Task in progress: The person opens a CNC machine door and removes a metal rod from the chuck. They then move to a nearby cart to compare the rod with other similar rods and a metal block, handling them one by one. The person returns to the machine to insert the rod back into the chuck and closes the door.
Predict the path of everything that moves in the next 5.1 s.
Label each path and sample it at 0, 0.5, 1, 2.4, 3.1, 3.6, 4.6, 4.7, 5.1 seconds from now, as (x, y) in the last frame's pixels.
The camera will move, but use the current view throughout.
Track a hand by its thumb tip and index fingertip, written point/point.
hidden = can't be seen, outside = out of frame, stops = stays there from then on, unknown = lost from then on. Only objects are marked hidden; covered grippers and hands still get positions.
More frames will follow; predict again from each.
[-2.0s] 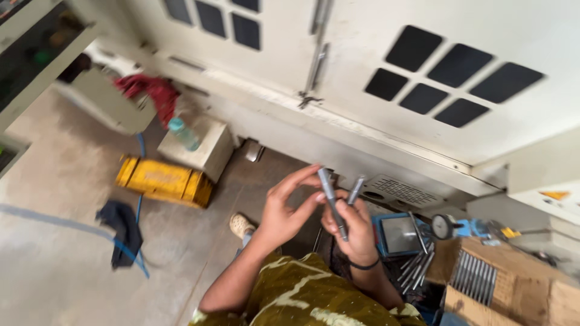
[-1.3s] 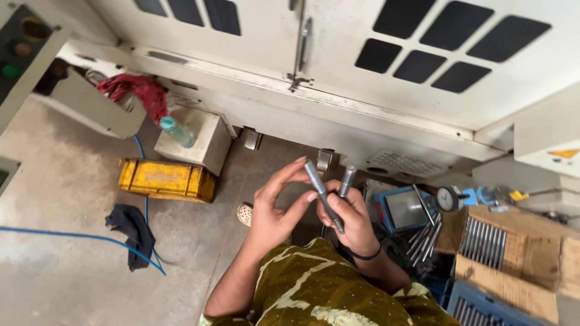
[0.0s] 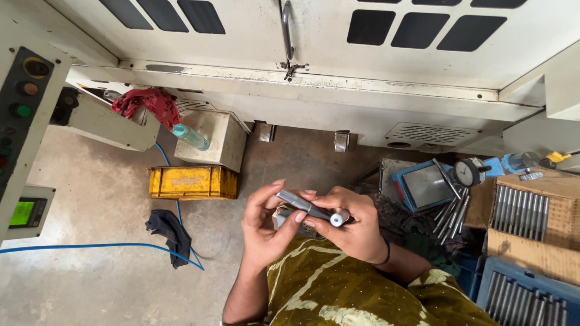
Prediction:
steel rod with machined end: (306, 206) (302, 211) (303, 211) (298, 205) (287, 202) (314, 186) (347, 204) (345, 198) (323, 196)
steel rod with machined end: (340, 218) (339, 217) (334, 220) (324, 216) (318, 209) (365, 197) (414, 233) (412, 225) (368, 188)
left hand: (302, 214)/(281, 184) (298, 217)/(276, 197) (294, 215)/(270, 197) (294, 211)/(267, 193) (283, 208)/(273, 186) (303, 173)/(312, 177) (366, 194)/(369, 203) (359, 191)/(362, 194) (341, 186)/(344, 190)
right hand: (311, 223)/(315, 202) (310, 225)/(321, 209) (307, 222)/(324, 209) (308, 215)/(319, 206) (301, 218)/(313, 205) (357, 199)/(360, 206) (402, 235)/(411, 236) (398, 229)/(410, 235) (352, 194)/(356, 196)

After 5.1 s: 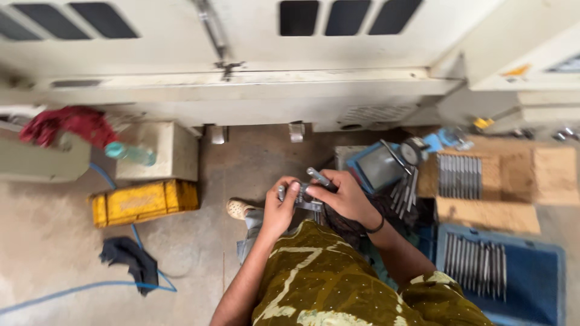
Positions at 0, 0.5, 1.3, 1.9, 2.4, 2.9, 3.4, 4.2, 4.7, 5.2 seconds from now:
steel rod with machined end: (281, 195) (276, 219) (267, 220) (256, 220) (266, 227) (291, 213) (280, 218) (283, 214) (296, 214) (289, 218)
steel rod with machined end: (324, 180) (289, 204) (294, 211) (327, 195) (370, 209) (380, 214) (519, 183) (479, 203) (358, 219) (348, 215)
dark metal snap gauge block: (306, 197) (281, 204) (284, 212) (269, 207) (283, 218) (315, 219) (303, 223) (307, 216) (320, 220) (312, 223)
left hand: (297, 182)/(301, 185) (266, 190)/(280, 191) (273, 193)/(279, 199) (256, 191)/(262, 197) (272, 200)/(277, 208) (306, 204)/(307, 211) (295, 209)/(298, 215) (298, 204)/(300, 209) (313, 207)/(313, 214) (303, 210)/(304, 216)
right hand: (309, 189)/(313, 190) (294, 210)/(291, 198) (292, 216)/(295, 213) (310, 198)/(325, 209) (358, 207)/(366, 216) (372, 207)/(377, 210) (523, 175)/(537, 174) (465, 192)/(473, 187) (353, 218)/(360, 216) (337, 214)/(354, 215)

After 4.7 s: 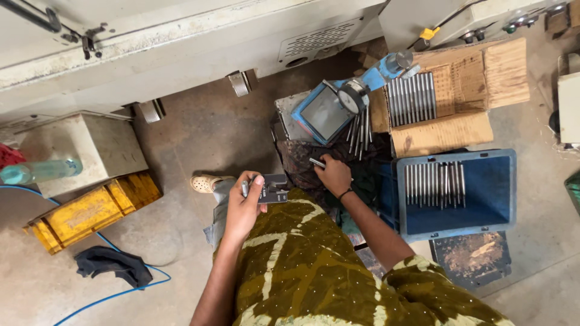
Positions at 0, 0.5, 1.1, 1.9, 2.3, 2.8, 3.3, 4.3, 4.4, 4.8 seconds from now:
steel rod with machined end: (246, 190) (239, 195) (240, 184) (304, 156) (238, 187) (176, 187) (210, 183) (199, 186) (198, 188) (197, 194)
steel rod with machined end: (320, 164) (309, 163) (297, 162) (360, 154) (267, 145) (206, 134) (220, 164) (209, 158) (208, 156) (221, 166)
dark metal snap gauge block: (273, 188) (266, 192) (266, 180) (313, 153) hidden hidden hidden hidden hidden hidden
U-shaped metal snap gauge block: hidden hidden hidden (338, 154) (245, 149) (174, 152) (205, 157) (204, 157) (202, 157) (211, 169)
left hand: (261, 177)/(264, 183) (253, 183)/(256, 188) (252, 171)/(257, 177) (321, 154)/(318, 139) (228, 135)/(250, 147) (154, 155)/(165, 136) (178, 151)/(206, 135) (185, 152)/(195, 150) (184, 155)/(195, 152) (191, 161)/(203, 161)
right hand: (315, 164)/(321, 160) (297, 166)/(315, 161) (290, 163)/(302, 157) (341, 157)/(344, 159) (254, 152)/(258, 139) (213, 140)/(202, 127) (224, 169)/(218, 153) (217, 156)/(219, 152) (218, 156)/(219, 151) (225, 188)/(225, 181)

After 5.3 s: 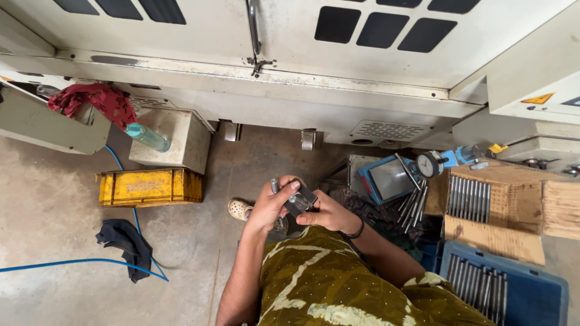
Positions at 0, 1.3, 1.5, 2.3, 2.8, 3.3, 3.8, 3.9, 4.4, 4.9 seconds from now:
steel rod with machined end: (277, 199) (281, 197) (285, 203) (280, 198) (279, 202) (285, 208) (284, 209) (284, 209) (280, 207) (256, 204)
steel rod with machined end: (305, 205) (304, 196) (306, 205) (300, 186) (301, 191) (300, 190) (299, 191) (299, 192) (305, 203) (333, 185)
U-shaped metal snap gauge block: (300, 199) (298, 194) (298, 199) (289, 186) (292, 190) (292, 190) (293, 192) (293, 192) (301, 201) (260, 187)
left hand: (296, 184)/(301, 187) (293, 178)/(301, 182) (297, 182)/(304, 186) (281, 171)/(292, 175) (285, 172)/(293, 179) (284, 175)/(296, 181) (284, 176)/(297, 180) (285, 177)/(296, 180) (295, 182)/(303, 188) (252, 174)/(262, 178)
right hand: (298, 220)/(295, 219) (301, 207)/(298, 199) (299, 215)/(293, 213) (301, 194)/(301, 185) (302, 197)/(301, 194) (301, 197)/(301, 186) (301, 199)/(303, 188) (302, 200)/(302, 191) (311, 212)/(299, 205) (341, 196)/(333, 193)

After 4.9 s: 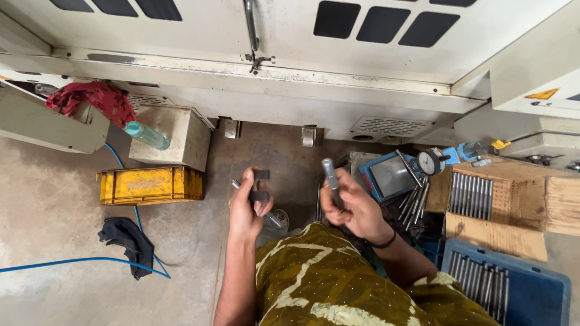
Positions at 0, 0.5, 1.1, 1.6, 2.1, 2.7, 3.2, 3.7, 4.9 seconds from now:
steel rod with machined end: (256, 203) (255, 220) (256, 222) (256, 211) (274, 201) (253, 206) (280, 191) (263, 197) (300, 196)
steel rod with machined end: (333, 184) (321, 211) (320, 212) (536, 192) (516, 207) (488, 208) (495, 201) stops
U-shaped metal snap gauge block: (259, 186) (289, 223) (288, 225) (270, 209) (287, 195) (258, 188) (285, 166) (255, 169) (290, 191)
left hand: (251, 173)/(262, 177) (273, 202)/(284, 202) (275, 205)/(285, 205) (256, 193)/(266, 191) (281, 183)/(288, 184) (245, 176)/(257, 179) (270, 165)/(281, 155) (241, 168)/(248, 155) (284, 172)/(295, 176)
right hand: (341, 195)/(333, 192) (331, 212)/(317, 222) (331, 210)/(322, 229) (524, 196)/(534, 190) (517, 196)/(522, 197) (501, 203)/(505, 207) (301, 209)/(294, 193) (270, 207)/(269, 198) (303, 190)/(301, 206)

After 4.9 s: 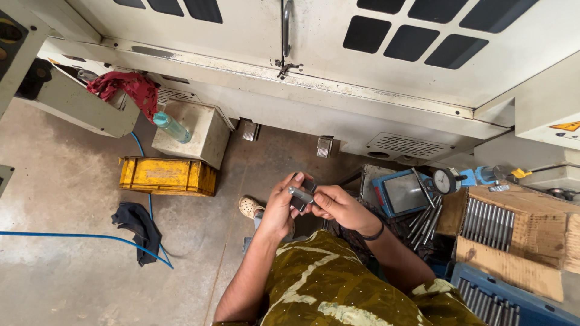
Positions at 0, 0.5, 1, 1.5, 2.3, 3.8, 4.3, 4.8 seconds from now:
steel rod with machined end: (313, 201) (307, 195) (305, 203) (310, 211) (349, 211) (403, 236) (340, 191) (315, 214)
dark metal snap gauge block: hidden hidden hidden hidden hidden (371, 220) (305, 190) (305, 206)
U-shaped metal snap gauge block: (304, 195) (298, 192) (301, 198) (305, 205) (330, 204) hidden hidden hidden
left hand: (300, 176)/(310, 181) (290, 174)/(304, 180) (299, 181)/(308, 189) (304, 185)/(311, 193) (319, 194)/(327, 195) (373, 211)/(373, 213) (290, 168)/(305, 177) (297, 183)/(307, 195)
right hand: (317, 195)/(313, 211) (308, 202)/(308, 200) (305, 204)/(305, 213) (300, 223)/(294, 214) (344, 214)/(341, 217) (389, 231)/(391, 238) (337, 197)/(338, 186) (318, 219)/(317, 210)

